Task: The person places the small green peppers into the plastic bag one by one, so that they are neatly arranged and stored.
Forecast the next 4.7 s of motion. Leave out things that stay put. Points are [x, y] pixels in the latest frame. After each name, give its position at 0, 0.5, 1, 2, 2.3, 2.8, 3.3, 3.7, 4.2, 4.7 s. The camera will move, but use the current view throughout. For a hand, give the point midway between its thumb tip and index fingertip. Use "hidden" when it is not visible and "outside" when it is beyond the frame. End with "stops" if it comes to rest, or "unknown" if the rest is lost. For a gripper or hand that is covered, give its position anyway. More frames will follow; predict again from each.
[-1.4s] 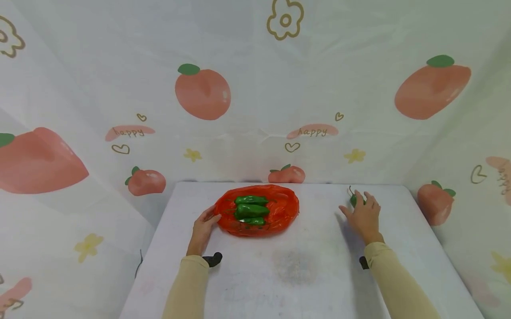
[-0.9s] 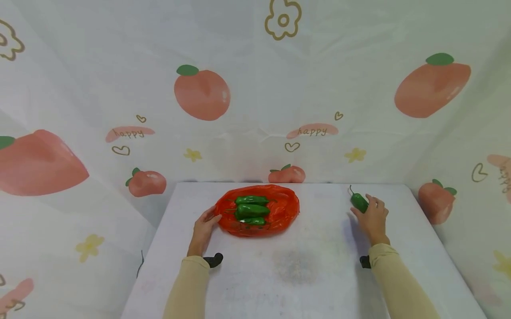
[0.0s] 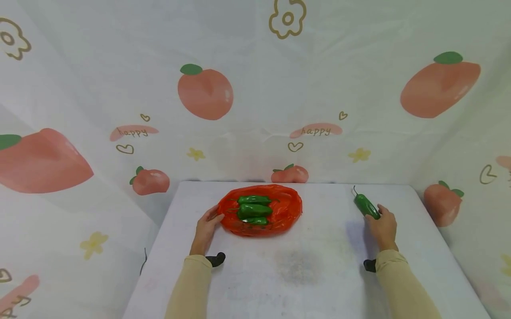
small green pepper: [366, 206] [367, 207] [367, 204] [355, 197] [351, 194] [345, 190] [337, 189] [330, 189] [317, 190] [302, 195]
right hand: [376, 211] [374, 213] [373, 209] [361, 201] [358, 199] [353, 195] [344, 193] [337, 192] [324, 192] [307, 197]

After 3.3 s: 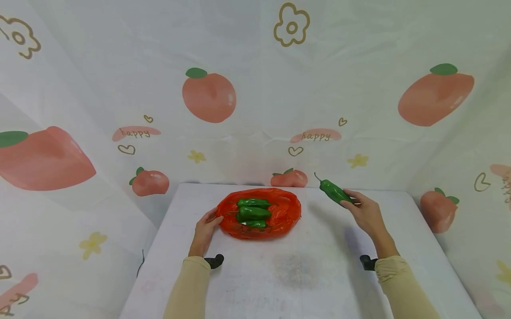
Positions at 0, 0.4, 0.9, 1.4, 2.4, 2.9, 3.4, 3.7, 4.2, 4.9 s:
small green pepper: [336, 193] [329, 193] [317, 194] [302, 198] [277, 205] [266, 209] [259, 215] [256, 217] [250, 219] [248, 221]
right hand: [343, 197] [336, 196] [323, 196] [307, 200] [281, 205] [271, 210] [264, 216] [261, 217] [253, 219] [251, 221]

